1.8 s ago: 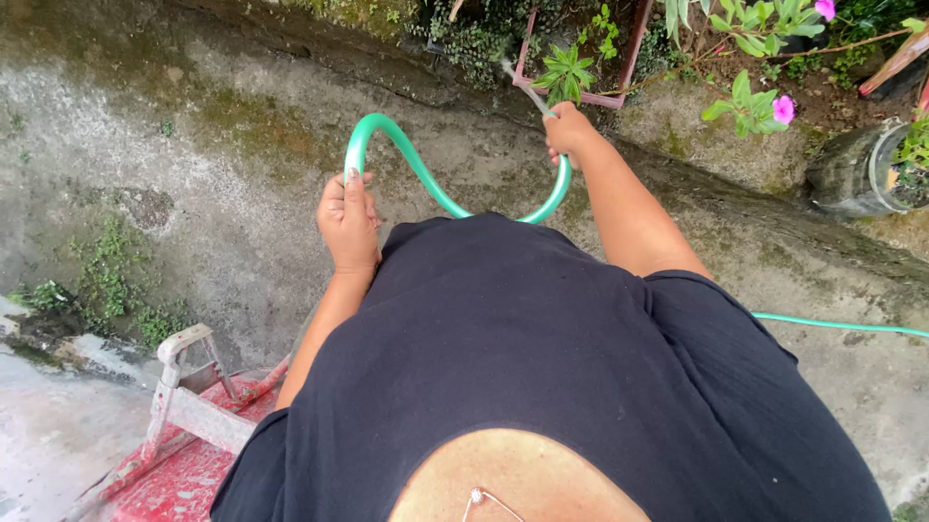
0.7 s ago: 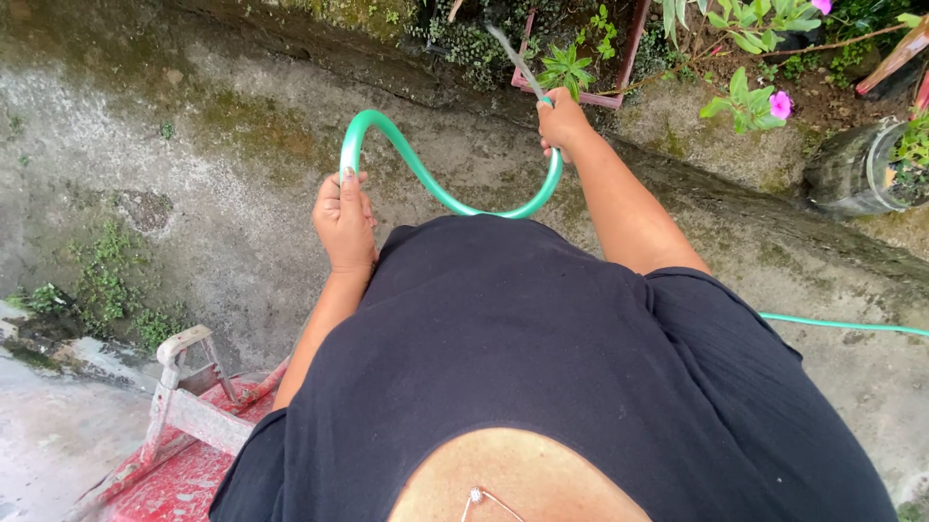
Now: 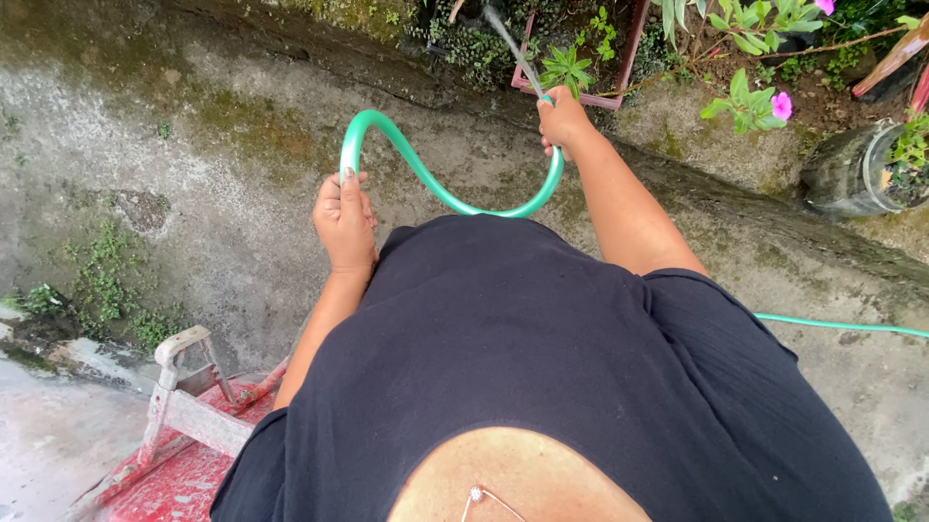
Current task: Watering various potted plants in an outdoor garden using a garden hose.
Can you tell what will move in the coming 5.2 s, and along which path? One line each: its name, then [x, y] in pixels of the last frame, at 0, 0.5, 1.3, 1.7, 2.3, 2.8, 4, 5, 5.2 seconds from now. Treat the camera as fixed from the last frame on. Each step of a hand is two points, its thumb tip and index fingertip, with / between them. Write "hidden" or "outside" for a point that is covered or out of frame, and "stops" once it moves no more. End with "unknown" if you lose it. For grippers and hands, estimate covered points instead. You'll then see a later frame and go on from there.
green garden hose: [446, 199] [447, 199] [448, 189] [452, 168] [483, 187] [488, 198] [488, 201] [378, 172] [297, 153]
left hand: [347, 174]/[363, 179] [349, 175]/[363, 177] [348, 173]/[363, 178] [349, 175]/[363, 179] [355, 177]/[370, 184] [363, 174]/[378, 181] [370, 175]/[384, 183] [258, 195]/[272, 193] [164, 198]/[185, 202]
right hand: [541, 102]/[543, 104] [542, 103]/[544, 105] [532, 86]/[536, 85] [543, 58]/[550, 44] [618, 118]/[619, 119] [616, 142]/[617, 143] [612, 124]/[614, 124] [459, 42]/[463, 38] [383, 10]/[389, 5]

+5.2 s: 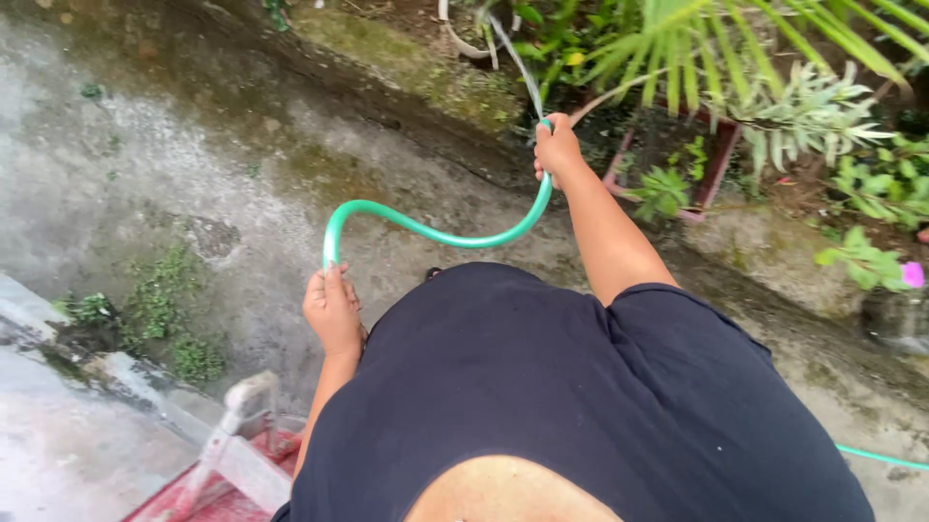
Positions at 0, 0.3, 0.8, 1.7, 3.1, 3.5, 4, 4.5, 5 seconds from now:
green garden hose: [444, 238] [395, 210] [361, 119] [328, 80] [245, 69] [245, 41] [258, 44] [265, 51] [272, 65]
left hand: [331, 268]/[344, 272] [277, 236]/[293, 243] [226, 106]/[246, 122] [188, 23]/[204, 46] [107, 54]/[128, 70] [113, 53]/[135, 69] [127, 49]/[146, 66] stops
right hand: [538, 126]/[541, 122] [501, 104]/[505, 103] [482, 57]/[485, 61] [467, 56]/[471, 60] [350, 1]/outside outside outside outside outside

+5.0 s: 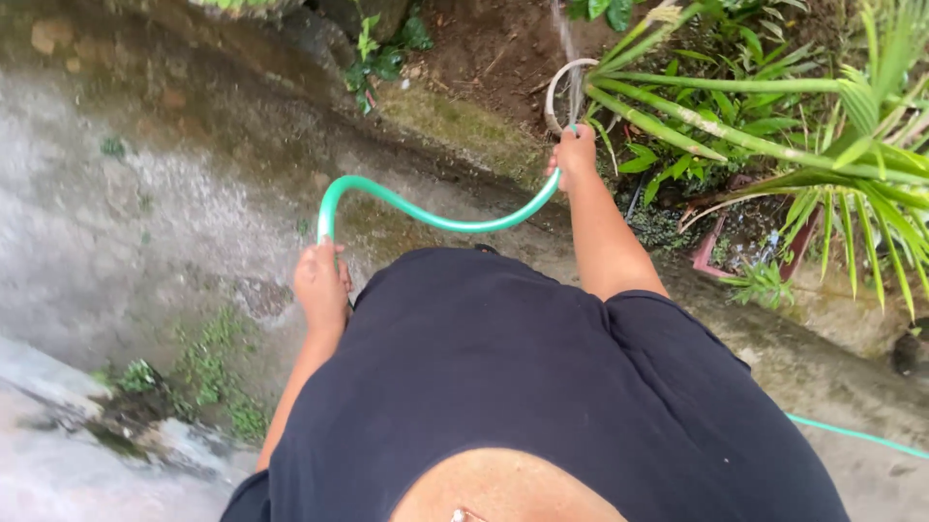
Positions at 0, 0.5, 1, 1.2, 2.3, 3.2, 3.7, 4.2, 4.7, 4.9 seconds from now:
green garden hose: [444, 223] [445, 226] [449, 227] [448, 237] [488, 200] [464, 225] [386, 209] [269, 189] [228, 97] [225, 76]
left hand: [325, 241]/[340, 251] [322, 237]/[336, 250] [325, 231]/[340, 243] [327, 228]/[341, 241] [342, 221]/[358, 234] [350, 255]/[365, 265] [276, 281]/[293, 287] [152, 280]/[179, 286] [82, 173]/[114, 187] [65, 124]/[94, 143]
right hand: [563, 127]/[564, 126] [570, 130]/[571, 130] [570, 136]/[573, 134] [567, 143]/[568, 142] [656, 89]/[666, 74] [520, 102]/[523, 89] [447, 38]/[450, 31] outside outside outside

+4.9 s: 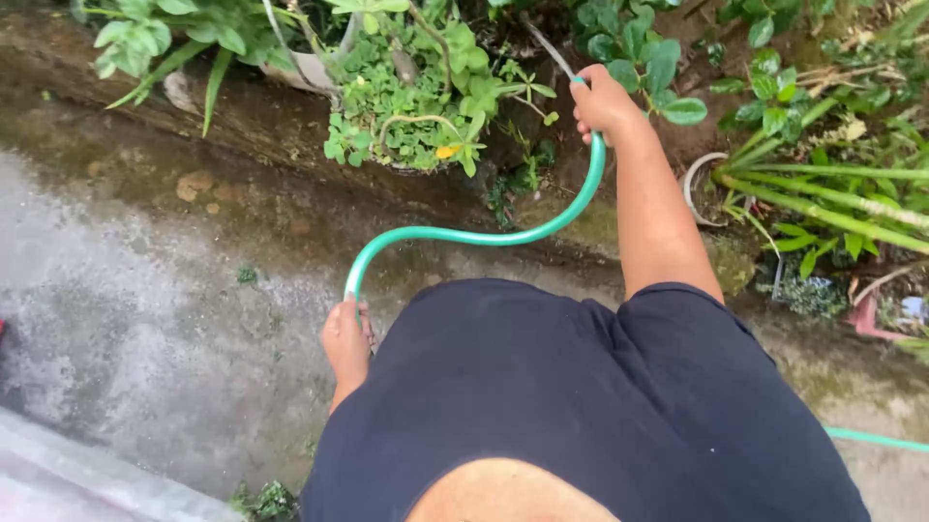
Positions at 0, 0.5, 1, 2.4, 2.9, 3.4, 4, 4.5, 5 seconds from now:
green garden hose: [479, 239] [461, 240] [436, 265] stops
left hand: [347, 299]/[364, 310] [323, 256]/[336, 273] [298, 268]/[310, 282] [290, 282]/[304, 297] stops
right hand: [574, 85]/[577, 81] [580, 119]/[587, 114] [558, 148]/[566, 144] [560, 134]/[567, 128] [559, 135]/[565, 129] [564, 128]/[572, 123] [555, 138]/[563, 132] [552, 136]/[561, 130] [553, 128]/[561, 121]

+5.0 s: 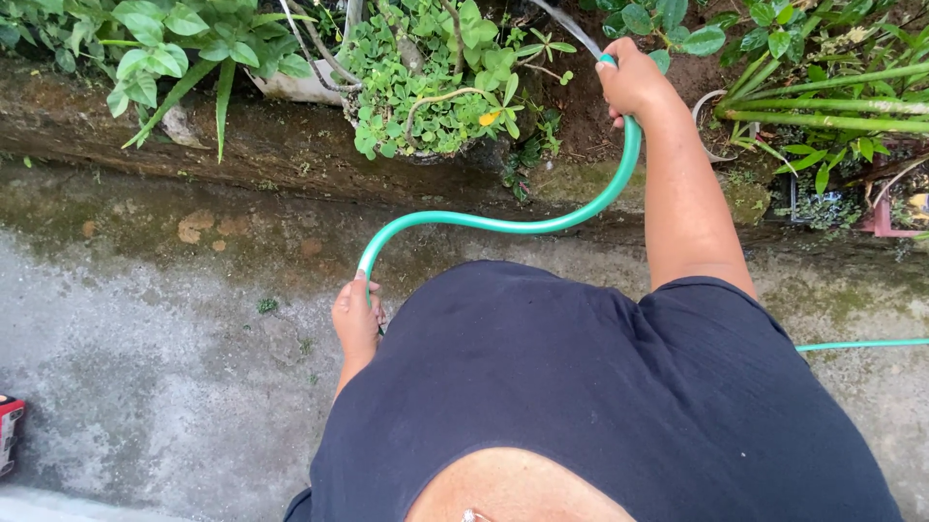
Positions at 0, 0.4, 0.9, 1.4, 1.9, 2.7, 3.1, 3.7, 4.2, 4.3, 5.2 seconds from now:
green garden hose: [502, 226] [500, 224] [503, 220] [508, 220] [504, 225] [502, 234] [480, 246] [442, 263] [451, 264] [443, 272] [441, 257]
left hand: [360, 275]/[375, 288] [358, 276]/[374, 289] [358, 275]/[374, 288] [361, 271]/[378, 284] [362, 273]/[377, 286] [364, 277]/[379, 291] [355, 293]/[370, 307] [337, 325]/[353, 334] [340, 321]/[357, 332] [343, 317]/[359, 328] [337, 322]/[354, 330]
right hand: [602, 65]/[605, 59] [596, 64]/[600, 56] [610, 58]/[618, 52] [623, 63]/[630, 60] [605, 69]/[610, 63] [572, 90]/[574, 80] [525, 116]/[530, 108] [467, 133]/[470, 125] [485, 148]/[489, 141] [485, 160]/[486, 154] [480, 125]/[483, 119]

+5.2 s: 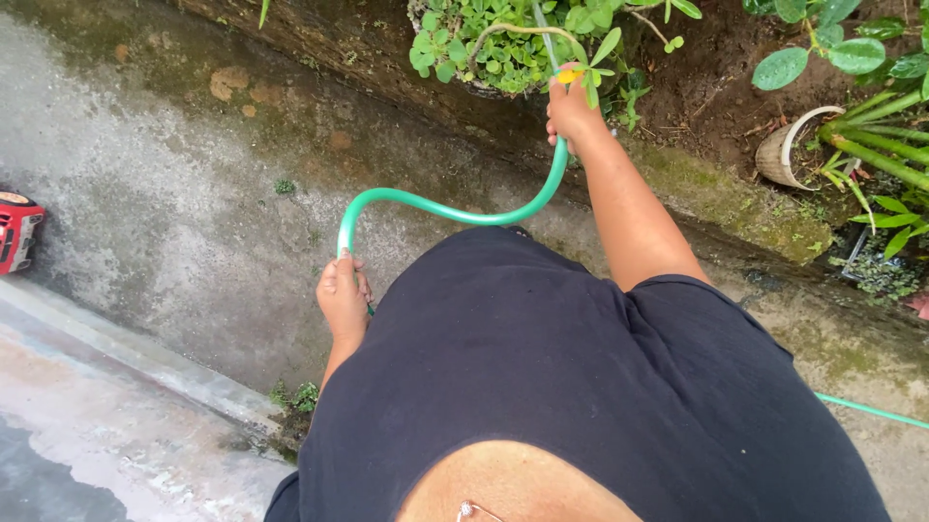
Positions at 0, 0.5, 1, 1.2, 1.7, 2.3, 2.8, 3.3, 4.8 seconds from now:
green garden hose: [464, 218] [416, 225] [423, 203] [423, 174] [413, 142] [348, 163] [337, 161] [358, 170] [354, 182]
left hand: [343, 255]/[358, 266] [286, 281]/[305, 291] [291, 221]/[304, 237] [289, 175]/[301, 194] [276, 113]/[284, 135] [217, 109]/[223, 131] [199, 108]/[205, 131] [207, 119]/[215, 140] [209, 131]/[220, 152]
right hand: [553, 82]/[559, 74] [523, 93]/[535, 76] [523, 83]/[534, 69] [509, 74]/[517, 62] [511, 58]/[526, 45] [476, 93]/[493, 87] [462, 92]/[478, 84] [470, 78]/[482, 72] [492, 118]/[505, 115]

